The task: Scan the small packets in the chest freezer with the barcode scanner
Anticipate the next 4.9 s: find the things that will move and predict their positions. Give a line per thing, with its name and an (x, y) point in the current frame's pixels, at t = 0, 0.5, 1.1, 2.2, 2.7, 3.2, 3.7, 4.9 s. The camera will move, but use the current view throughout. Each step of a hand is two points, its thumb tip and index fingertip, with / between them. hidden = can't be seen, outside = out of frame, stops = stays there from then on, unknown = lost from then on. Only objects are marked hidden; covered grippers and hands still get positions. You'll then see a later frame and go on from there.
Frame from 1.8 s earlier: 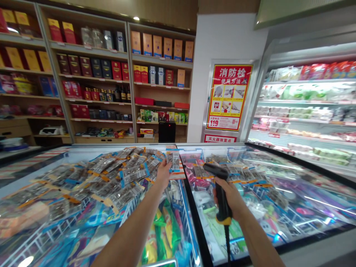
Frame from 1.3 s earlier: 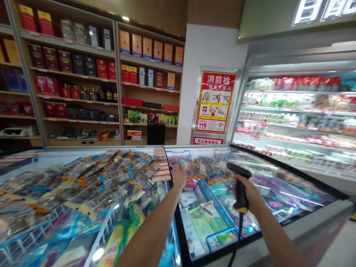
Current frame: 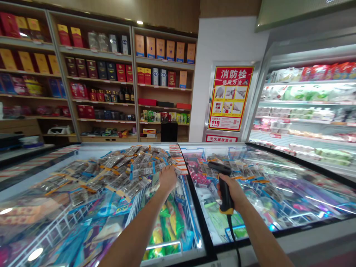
black and yellow barcode scanner: (224, 185) (205, 191) (208, 195) (208, 204) (213, 203) (250, 186) (281, 191) (235, 195)
small clear packet with orange trim: hidden (168, 160) (171, 160) (173, 160) (174, 160) (184, 162) (210, 163) hidden
left hand: (173, 172)/(173, 169) (169, 161)/(169, 160) (173, 161)/(172, 160) (174, 161)/(174, 159) (175, 161)/(173, 159) (184, 160)/(183, 159) (211, 166)/(206, 160) (178, 159)/(176, 157)
right hand: (219, 175)/(217, 180) (200, 179)/(199, 184) (202, 180)/(199, 187) (201, 187)/(199, 197) (205, 183)/(204, 193) (241, 173)/(243, 180) (272, 179)/(273, 185) (229, 181)/(227, 187)

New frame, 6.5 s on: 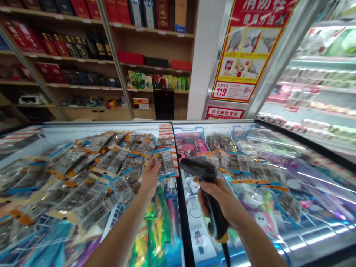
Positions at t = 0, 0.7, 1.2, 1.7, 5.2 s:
black and yellow barcode scanner: (209, 194) (214, 249) outside (296, 235) hidden
small clear packet with blue trim: (165, 162) (163, 162) (164, 164) (210, 151) hidden
left hand: (162, 160)/(162, 156) (160, 160)/(161, 154) (161, 161)/(163, 154) (213, 157)/(209, 143) unknown
right hand: (200, 182)/(197, 188) (201, 227)/(198, 234) (230, 245)/(225, 243) (286, 214)/(279, 213) unknown

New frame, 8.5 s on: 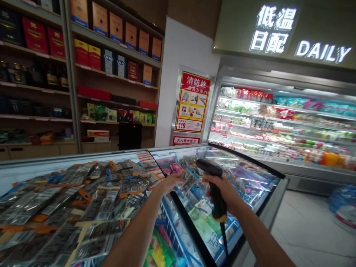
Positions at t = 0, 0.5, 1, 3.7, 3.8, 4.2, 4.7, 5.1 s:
black and yellow barcode scanner: (215, 188) (213, 191) (217, 221) hidden (301, 256) (288, 250) (248, 203) (254, 214)
small clear packet with blue trim: (192, 175) (204, 174) (175, 171) hidden hidden hidden hidden hidden
small clear packet with pale orange trim: hidden hidden hidden (159, 211) (166, 206) (194, 193) (229, 202) (194, 172)
right hand: (206, 177)/(205, 182) (212, 180)/(213, 182) (206, 201)/(207, 212) unknown

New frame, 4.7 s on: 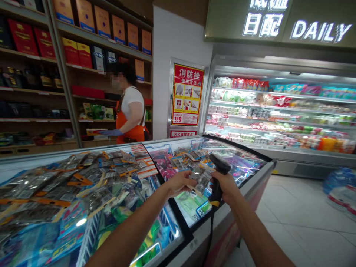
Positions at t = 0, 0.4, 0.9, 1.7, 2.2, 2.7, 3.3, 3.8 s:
black and yellow barcode scanner: (218, 178) (218, 185) (210, 208) (200, 182) (217, 180) (226, 169) (207, 172) (198, 172)
small clear packet with pale orange trim: (201, 178) (177, 157) (176, 160) (172, 161) (174, 158) hidden hidden hidden
left hand: (200, 185)/(199, 179) (179, 162)/(179, 160) (176, 163)/(176, 161) (170, 161)/(171, 160) (172, 159)/(174, 161) unknown
right hand: (209, 172)/(213, 170) (211, 171)/(210, 174) (201, 187)/(201, 196) (195, 165)/(195, 173) (213, 168)/(213, 173) (224, 159)/(223, 163) (204, 163)/(204, 166) (196, 162)/(196, 166)

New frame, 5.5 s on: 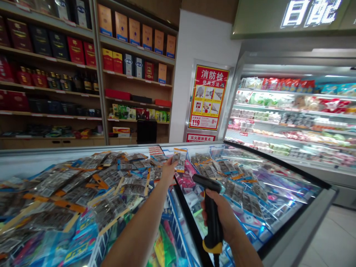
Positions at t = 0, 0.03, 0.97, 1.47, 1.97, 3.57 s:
black and yellow barcode scanner: (211, 211) (213, 212) (255, 193) (290, 208) (273, 211) (247, 207)
small clear packet with orange trim: (179, 159) (179, 160) (206, 168) (221, 173) hidden hidden
right hand: (206, 190)/(203, 196) (207, 190)/(203, 196) (252, 180)/(251, 185) (286, 192)/(284, 197) (270, 195)/(269, 200) (242, 189)/(239, 194)

